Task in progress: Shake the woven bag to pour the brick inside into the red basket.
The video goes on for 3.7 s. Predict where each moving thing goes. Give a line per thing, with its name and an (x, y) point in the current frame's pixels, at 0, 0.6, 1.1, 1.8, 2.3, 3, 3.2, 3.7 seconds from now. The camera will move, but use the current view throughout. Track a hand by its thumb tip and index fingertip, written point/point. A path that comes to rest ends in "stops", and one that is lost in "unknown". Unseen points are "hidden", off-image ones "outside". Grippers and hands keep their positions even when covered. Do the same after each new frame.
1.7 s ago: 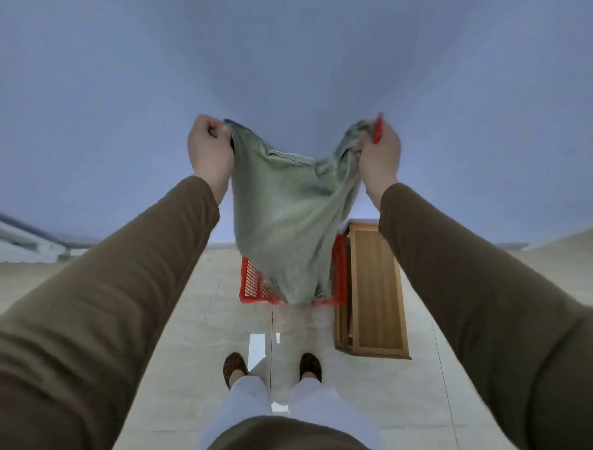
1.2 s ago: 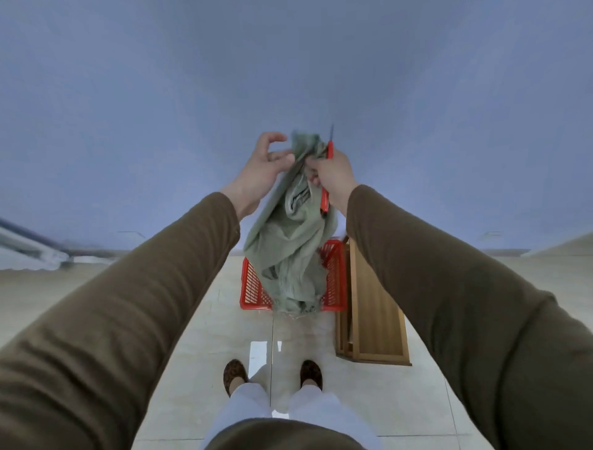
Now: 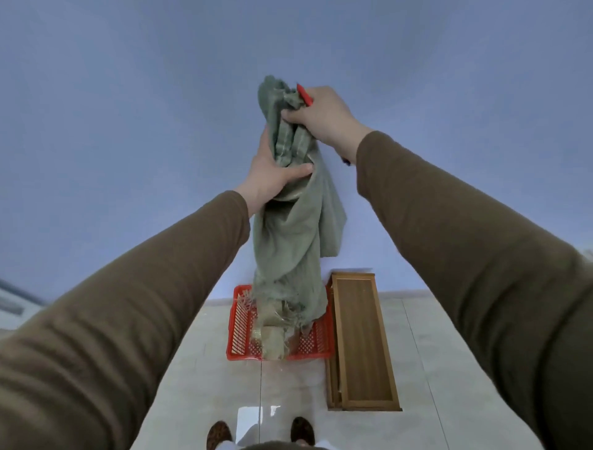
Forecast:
green woven bag: (295, 209) (292, 201) (280, 192) (303, 151) (300, 148) (306, 183) (308, 197) (313, 194)
red utility knife: (309, 102) (337, 216) (322, 172) (332, 169) (335, 129) (360, 168) hidden hidden
left hand: (313, 169)/(284, 130) (280, 147)/(283, 146) (250, 150)/(245, 152) (295, 82)/(290, 85) (292, 79)/(291, 67) (267, 129)/(263, 127) (273, 128)/(265, 135) (273, 127)/(271, 139)
right hand: (283, 114)/(290, 116) (314, 198)/(310, 198) (303, 157)/(303, 168) (337, 114)/(319, 117) (321, 98)/(311, 94) (347, 122)/(335, 126) (339, 141)/(332, 145) (345, 136)/(339, 142)

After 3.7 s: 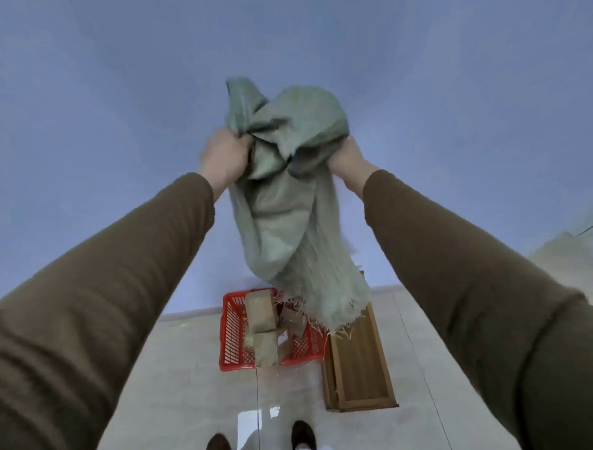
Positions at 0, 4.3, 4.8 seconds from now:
green woven bag: (292, 199) (278, 217) (273, 257)
red utility knife: hidden (312, 184) (318, 212)
left hand: (245, 132)/(244, 145) (287, 178)/(294, 181) (268, 167)/(273, 171)
right hand: (320, 137)/(315, 145) (279, 182)/(295, 159) (280, 193)/(296, 186)

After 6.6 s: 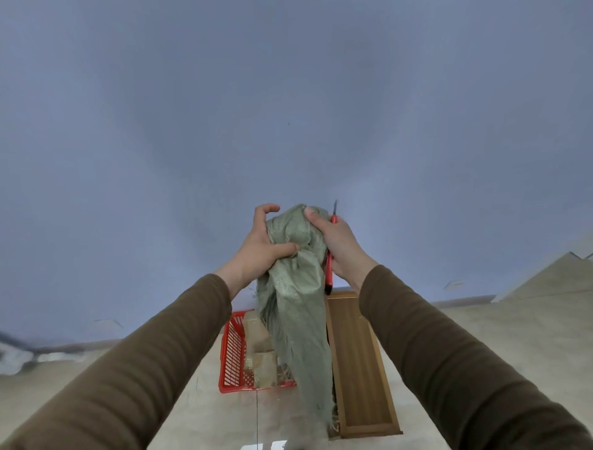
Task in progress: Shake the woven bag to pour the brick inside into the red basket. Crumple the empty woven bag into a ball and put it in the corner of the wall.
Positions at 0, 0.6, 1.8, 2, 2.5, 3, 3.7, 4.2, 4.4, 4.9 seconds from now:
green woven bag: (296, 292) (287, 294) (300, 280) (291, 274) (302, 275) (292, 268) (292, 262) (299, 281) (300, 283) (304, 313)
red utility knife: (331, 251) (338, 250) (331, 250) (330, 256) (335, 246) (333, 254) (333, 261) (337, 260) (346, 290) (361, 348)
left hand: (298, 249)/(281, 211) (309, 250)/(282, 203) (297, 241)/(276, 202) (285, 224)/(267, 203) (306, 258)/(270, 206) (292, 220)/(266, 217) (293, 232)/(258, 213) (294, 236)/(297, 253) (312, 283)/(276, 248) (314, 309)/(270, 278)
right hand: (304, 211)/(305, 218) (309, 222)/(311, 226) (299, 209)/(303, 215) (288, 237)/(303, 202) (301, 211)/(299, 221) (290, 242)/(312, 200) (289, 245)/(308, 208) (298, 266)/(312, 238) (299, 267)/(316, 250) (308, 316)/(338, 276)

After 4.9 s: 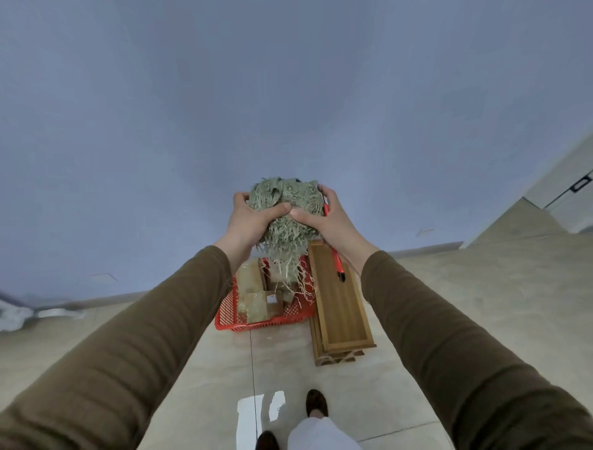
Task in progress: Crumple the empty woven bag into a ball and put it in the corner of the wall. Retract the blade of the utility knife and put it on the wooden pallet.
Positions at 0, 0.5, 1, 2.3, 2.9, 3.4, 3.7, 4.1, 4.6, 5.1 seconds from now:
green woven bag: (285, 215) (402, 237) (506, 237) (455, 241) (419, 260) (410, 264) stops
red utility knife: (333, 239) (446, 267) (543, 270) (484, 254) (440, 271) (429, 272) (432, 272) (455, 271) (481, 227) (523, 215)
left hand: (293, 204)/(256, 193) (415, 219)/(370, 217) (529, 234)/(481, 225) (460, 244)/(439, 242) (423, 262)/(408, 260) (413, 265)/(395, 261) (416, 265)/(397, 261) (434, 264)/(417, 262) (481, 230)/(483, 237) (522, 241)/(523, 244)
right hand: (288, 210)/(314, 188) (413, 240)/(423, 216) (515, 238)/(520, 229) (462, 244)/(463, 237) (425, 264)/(426, 257) (415, 266)/(418, 259) (419, 267)/(423, 256) (443, 257)/(444, 260) (478, 215)/(479, 215) (522, 211)/(510, 221)

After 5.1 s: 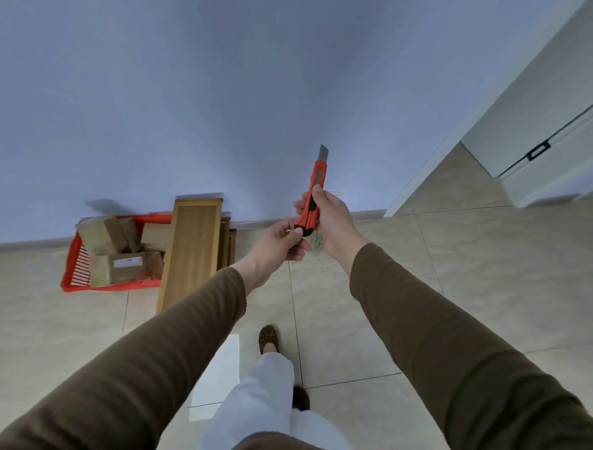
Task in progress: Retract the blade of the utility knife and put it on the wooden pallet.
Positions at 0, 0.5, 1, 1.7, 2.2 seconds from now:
red utility knife: (315, 193) (229, 243) (106, 290) (144, 288) (171, 288)
left hand: (298, 231)/(305, 233) (204, 274)/(211, 281) (73, 310)/(82, 317) (114, 295)/(113, 289) (150, 292)/(148, 287)
right hand: (318, 188)/(303, 200) (224, 252)/(224, 237) (118, 280)/(120, 273) (172, 283)/(173, 279) (193, 286)/(191, 284)

